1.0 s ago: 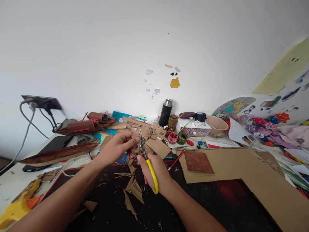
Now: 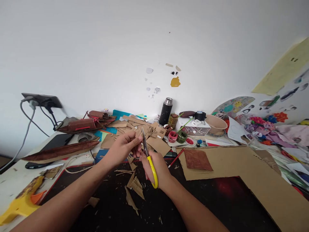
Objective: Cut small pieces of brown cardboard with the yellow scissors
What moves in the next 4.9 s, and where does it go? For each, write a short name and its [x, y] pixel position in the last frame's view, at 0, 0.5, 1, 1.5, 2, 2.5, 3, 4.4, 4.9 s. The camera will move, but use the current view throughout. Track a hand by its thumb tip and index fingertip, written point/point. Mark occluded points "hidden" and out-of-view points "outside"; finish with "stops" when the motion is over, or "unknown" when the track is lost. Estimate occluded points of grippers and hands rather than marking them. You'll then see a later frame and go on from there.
left hand: [147, 138]/[140, 148] [145, 135]/[137, 147] [145, 137]/[136, 147] [144, 137]/[134, 147] [142, 134]/[135, 145] [142, 134]/[135, 144] [142, 135]/[136, 145] [143, 134]/[137, 144] [144, 134]/[139, 144]

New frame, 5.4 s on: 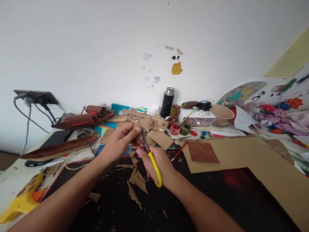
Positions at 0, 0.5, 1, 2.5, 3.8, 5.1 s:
left hand: [143, 127]/[139, 138] [142, 128]/[137, 139] [140, 129]/[133, 141] stops
right hand: [135, 149]/[136, 156] [138, 149]/[138, 155] [140, 150]/[141, 155] [132, 157]/[136, 156] [134, 154]/[138, 157] [140, 150]/[140, 157]

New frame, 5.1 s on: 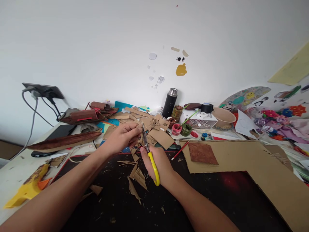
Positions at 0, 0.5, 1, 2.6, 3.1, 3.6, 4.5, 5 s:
left hand: [144, 129]/[135, 138] [145, 129]/[135, 137] [145, 125]/[140, 137] [146, 127]/[137, 139] [147, 129]/[137, 140] [149, 129]/[142, 139] [144, 124]/[137, 136] [147, 126]/[138, 137]
right hand: [141, 148]/[141, 155] [141, 149]/[141, 156] [140, 148]/[140, 154] [137, 146]/[141, 153] [139, 146]/[143, 157] [143, 145]/[143, 152] [137, 151]/[136, 150] [136, 151]/[138, 152]

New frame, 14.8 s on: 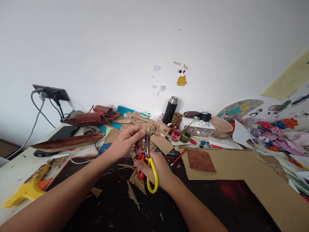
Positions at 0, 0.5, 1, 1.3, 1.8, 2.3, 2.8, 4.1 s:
scissors with yellow and red handles: [148, 157] [148, 158] [149, 157] [149, 156] [149, 156] [149, 155] [149, 155] [163, 144]
small brown cardboard piece: [146, 131] [143, 131] [144, 131] [144, 131] [144, 132] [143, 131] [142, 130] [152, 141]
left hand: [149, 130]/[142, 140] [146, 132]/[140, 140] [145, 130]/[140, 139] [145, 131]/[140, 139] [146, 131]/[141, 139] [146, 131]/[140, 139] [146, 131]/[139, 140] [154, 142]/[149, 147]

